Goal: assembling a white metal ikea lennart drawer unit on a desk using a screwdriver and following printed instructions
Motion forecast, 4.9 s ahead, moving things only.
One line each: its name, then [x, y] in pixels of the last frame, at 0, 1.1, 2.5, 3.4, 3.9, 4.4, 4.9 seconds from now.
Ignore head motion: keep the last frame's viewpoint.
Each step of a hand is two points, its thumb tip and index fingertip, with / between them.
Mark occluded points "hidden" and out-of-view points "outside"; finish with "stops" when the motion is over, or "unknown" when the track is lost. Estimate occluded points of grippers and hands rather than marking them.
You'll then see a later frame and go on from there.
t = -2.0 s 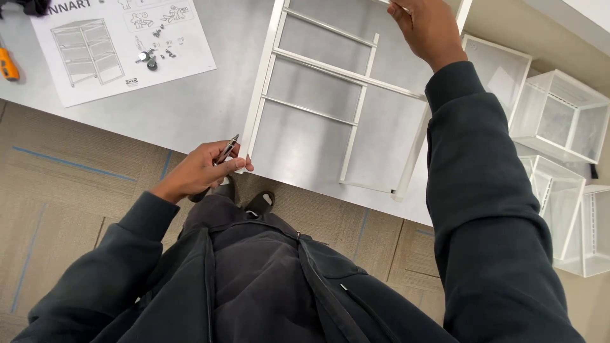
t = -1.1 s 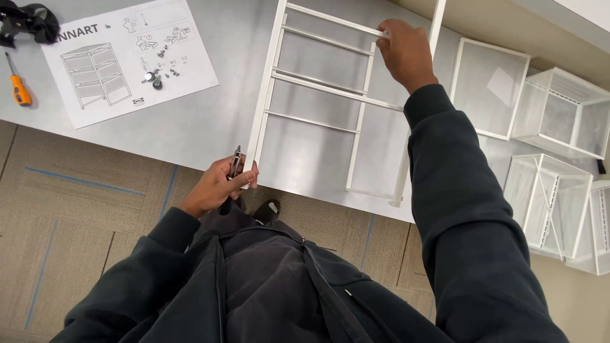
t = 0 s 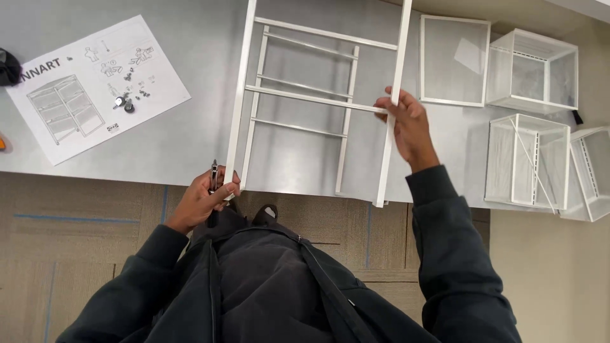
white metal drawer frame: [313, 95] [323, 100] [309, 89] [299, 74] [291, 74] [292, 76] [298, 83]
black and yellow screwdriver: [213, 189] [222, 186] [219, 173] [197, 180] [197, 185] [189, 187] [198, 189]
left hand: [234, 184]/[238, 182] [243, 181]/[246, 179] [240, 161]/[242, 158] [202, 158]/[212, 162] [206, 167]/[212, 172] [202, 170]/[210, 169] [217, 182]/[220, 179]
right hand: [387, 101]/[388, 89] [389, 169]/[378, 162] [374, 142]/[367, 131] [269, 147]/[265, 137] [221, 129]/[214, 139] [262, 129]/[249, 137] [327, 144]/[309, 150]

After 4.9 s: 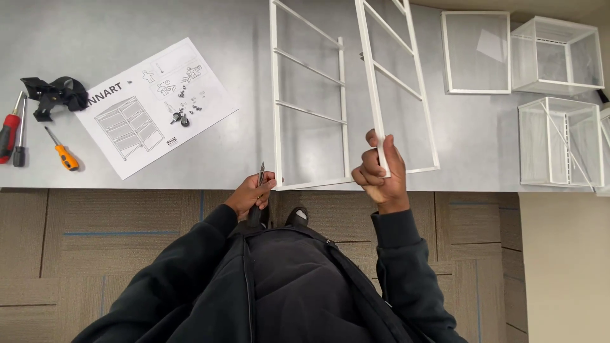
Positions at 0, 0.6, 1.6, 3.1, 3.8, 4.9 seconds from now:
white metal drawer frame: [351, 84] [344, 82] [334, 79] [343, 95] stops
black and yellow screwdriver: [258, 191] [255, 181] [255, 176] [302, 194] [302, 201] [292, 208]
left hand: [275, 182]/[277, 180] [275, 179]/[273, 170] [278, 165]/[276, 161] [202, 120]/[198, 109] [200, 115]/[201, 111] [267, 167]/[272, 164]
right hand: [392, 136]/[375, 142] [415, 144]/[413, 138] [405, 140]/[395, 140] [302, 190]/[297, 200] [300, 200]/[296, 208] [291, 204]/[286, 216]

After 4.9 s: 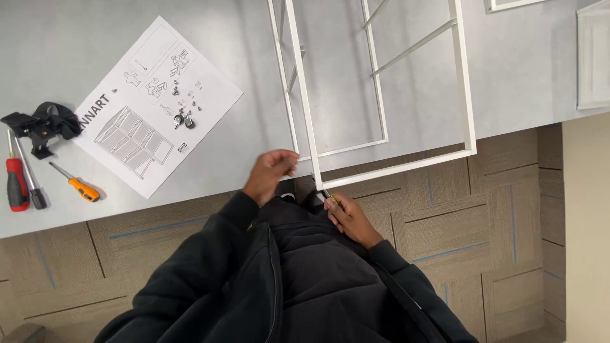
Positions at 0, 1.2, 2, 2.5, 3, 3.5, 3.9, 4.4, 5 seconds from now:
white metal drawer frame: [370, 71] [370, 71] [370, 71] [370, 71] [370, 71] [370, 71] [370, 71] [376, 57] [376, 57]
black and yellow screwdriver: [331, 202] [356, 246] [351, 240] [341, 242] [338, 237] [334, 231] [333, 229] [331, 224] [332, 223]
small screw: hidden [339, 216] [332, 206] [329, 200] [329, 189] [325, 181] [327, 182] [325, 177] [327, 176]
left hand: [295, 161]/[298, 156] [336, 219]/[336, 207] [330, 206]/[331, 196] [330, 198]/[331, 187] [329, 187]/[331, 179] [325, 181]/[328, 175] [327, 180]/[332, 175] [314, 174]/[321, 167] [321, 168]/[330, 161]
right hand: [329, 199]/[325, 210] [354, 248]/[346, 255] [347, 241]/[342, 245] [343, 233]/[328, 242] [344, 225]/[324, 238] [339, 219]/[320, 232] [339, 217]/[320, 229] [333, 218]/[324, 224] [331, 223]/[329, 225]

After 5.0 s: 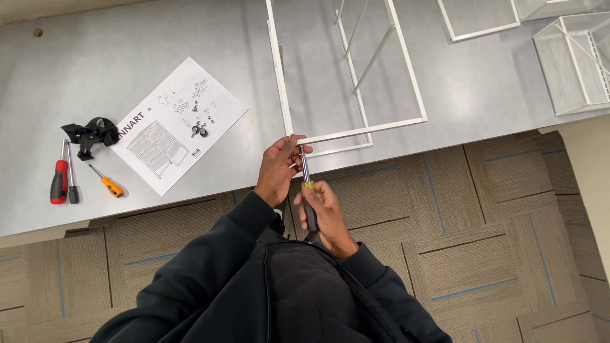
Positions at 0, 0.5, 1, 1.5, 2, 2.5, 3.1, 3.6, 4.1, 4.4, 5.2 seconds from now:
left hand: [294, 136]/[304, 136] [291, 136]/[303, 136] [291, 137]/[304, 137] [290, 137]/[302, 136] [288, 135]/[301, 134] [288, 134]/[300, 134] [273, 119]/[293, 118] [273, 84]/[287, 90] [268, 86]/[282, 92] stops
right hand: [306, 186]/[307, 192] [311, 185]/[307, 193] [316, 183]/[308, 193] [315, 195]/[312, 192] [309, 198]/[311, 199] [310, 198]/[312, 200] [313, 194]/[310, 198] [310, 195]/[306, 199] [316, 189]/[299, 197] [314, 191]/[310, 197] [319, 186]/[300, 201]

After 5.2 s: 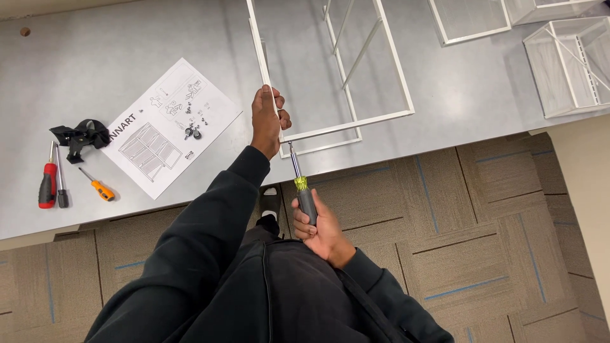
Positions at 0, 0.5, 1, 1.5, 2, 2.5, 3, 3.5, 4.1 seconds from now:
right hand: [314, 189]/[294, 205] [312, 190]/[296, 207] [316, 185]/[296, 192] [296, 198]/[309, 184] [293, 200]/[309, 182] [317, 183]/[295, 194] [306, 191]/[317, 178] [290, 201]/[304, 187] [316, 179]/[294, 188]

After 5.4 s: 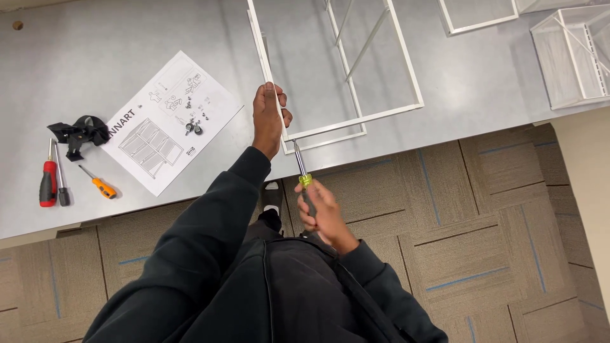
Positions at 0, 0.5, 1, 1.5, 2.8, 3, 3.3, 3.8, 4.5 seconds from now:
white metal drawer frame: [330, 53] [327, 54] [329, 52] [329, 54] [328, 41] [326, 38] stops
left hand: [266, 85]/[279, 91] [267, 85]/[280, 91] [267, 85]/[280, 92] [267, 86]/[280, 92] [265, 76]/[278, 82] [264, 73]/[278, 79] [261, 94]/[266, 97] [229, 121]/[224, 117] [215, 126]/[212, 121]
right hand: [312, 182]/[295, 189] [306, 187]/[319, 177] [316, 181]/[298, 185] [313, 183]/[298, 190] [308, 164]/[296, 181] [299, 172]/[291, 185] [293, 187]/[294, 194] [304, 176]/[305, 183] [295, 176]/[299, 184]

